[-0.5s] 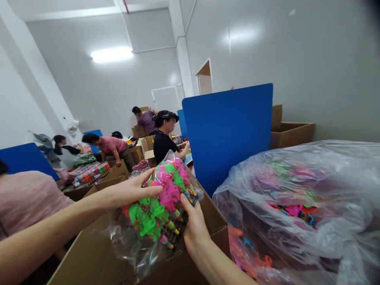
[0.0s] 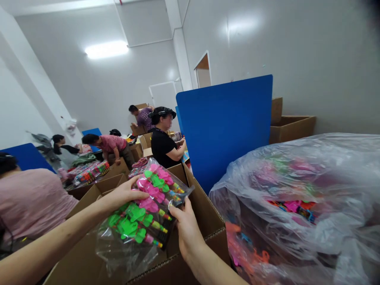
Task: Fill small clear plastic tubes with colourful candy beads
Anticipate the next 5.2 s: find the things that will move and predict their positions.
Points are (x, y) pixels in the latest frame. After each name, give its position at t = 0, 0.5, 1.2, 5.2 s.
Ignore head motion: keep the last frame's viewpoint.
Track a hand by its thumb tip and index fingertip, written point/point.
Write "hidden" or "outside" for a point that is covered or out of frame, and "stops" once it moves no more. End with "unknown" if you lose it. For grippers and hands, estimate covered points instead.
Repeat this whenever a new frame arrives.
large open cardboard box: (148, 241) (148, 241) (152, 227) (165, 215)
clear bag of green and pink candy tube toys: (147, 210) (135, 232) (128, 251) (140, 248)
left hand: (149, 194)/(147, 177) (136, 219)/(138, 199) (132, 243)/(127, 226) (144, 264)/(149, 258)
right hand: (169, 205)/(177, 188) (177, 215)/(168, 203) (160, 247)/(170, 253) (166, 243)/(175, 234)

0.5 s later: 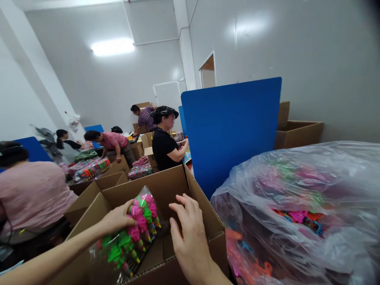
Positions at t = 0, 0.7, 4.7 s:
large open cardboard box: (151, 230) (149, 236) (163, 220)
clear bag of green and pink candy tube toys: (132, 234) (124, 253) (137, 249)
left hand: (134, 221)/(137, 199) (129, 244)/(124, 226) (140, 266)/(146, 260)
right hand: (177, 221)/(168, 208) (158, 254)/(167, 261) (164, 249)/(174, 240)

